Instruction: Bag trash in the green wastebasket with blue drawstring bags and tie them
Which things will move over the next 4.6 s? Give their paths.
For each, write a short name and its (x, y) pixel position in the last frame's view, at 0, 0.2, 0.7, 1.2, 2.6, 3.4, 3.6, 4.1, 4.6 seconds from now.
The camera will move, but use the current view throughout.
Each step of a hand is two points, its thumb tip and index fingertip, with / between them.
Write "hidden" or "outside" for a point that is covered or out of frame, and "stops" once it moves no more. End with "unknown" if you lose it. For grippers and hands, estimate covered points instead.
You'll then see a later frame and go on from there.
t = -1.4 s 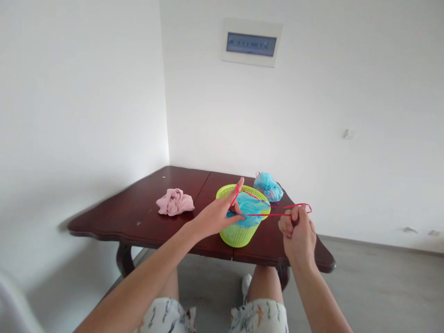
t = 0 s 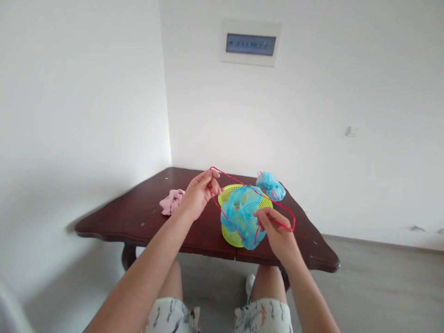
blue drawstring trash bag: (243, 216) (243, 213) (243, 199) (243, 215) (248, 221) (244, 213) (242, 204) (243, 224) (242, 231)
left hand: (215, 170)/(217, 178) (199, 165)/(199, 173) (213, 159)/(209, 153) (233, 176)/(236, 159) unknown
right hand: (259, 212)/(256, 220) (295, 209)/(287, 212) (297, 197)/(296, 182) (248, 203)/(256, 210) (257, 210)/(261, 222) (241, 244)/(250, 261) (271, 228)/(259, 230) (237, 214)/(243, 231) (235, 218)/(244, 216)

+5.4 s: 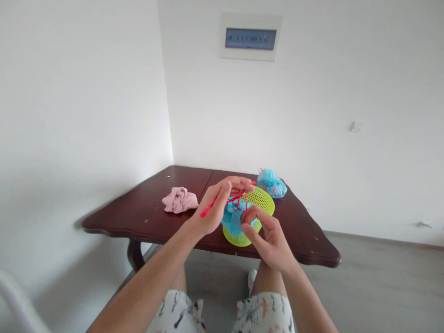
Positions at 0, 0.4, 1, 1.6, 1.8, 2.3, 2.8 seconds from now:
blue drawstring trash bag: (237, 217) (241, 221) (239, 214) (236, 214) (234, 216) (236, 216) (245, 197)
green plastic wastebasket: (248, 218) (248, 218) (248, 218) (248, 218) (248, 218) (248, 218) (239, 211)
left hand: (230, 181)/(250, 184) (241, 199)/(267, 195) (209, 196)/(224, 205) (217, 205)/(217, 202) (213, 210)/(214, 215) (234, 216)/(226, 226) (235, 223)/(236, 210)
right hand: (244, 222)/(248, 229) (251, 200)/(245, 209) (261, 192)/(261, 202) (270, 194)/(268, 203) (265, 198)/(267, 210) (234, 225)/(236, 213) (250, 190)/(248, 192)

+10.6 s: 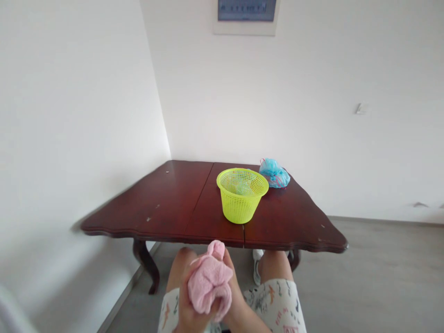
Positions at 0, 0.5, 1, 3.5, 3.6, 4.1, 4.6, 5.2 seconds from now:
blue drawstring trash bag: (274, 173) (274, 173) (274, 173) (255, 166) (256, 166) (247, 166) (248, 171) (243, 169)
pink cloth: (210, 281) (183, 194) (194, 191) (194, 183) stops
right hand: (214, 257)/(209, 257) (296, 242)/(289, 249) (273, 185)/(279, 174) (243, 160)/(248, 162) (243, 161)/(248, 163) (249, 155)/(253, 162) (243, 164)/(244, 163) (251, 157)/(250, 157)

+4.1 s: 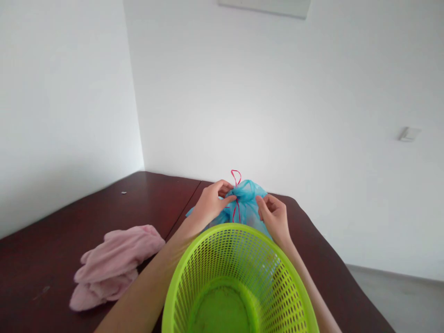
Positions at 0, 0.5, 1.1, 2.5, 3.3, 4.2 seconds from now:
blue drawstring trash bag: (248, 205) (248, 214) (241, 209) (239, 208) (237, 206) (242, 202)
left hand: (236, 198)/(233, 191) (241, 201)/(239, 199) (215, 187)/(218, 186) (220, 186)/(217, 195) (222, 179)/(212, 187) (224, 177)/(221, 163)
right hand: (255, 196)/(262, 210) (243, 208)/(243, 206) (258, 198)/(256, 195) (256, 196)/(259, 202) (248, 203)/(247, 219) (253, 199)/(253, 199)

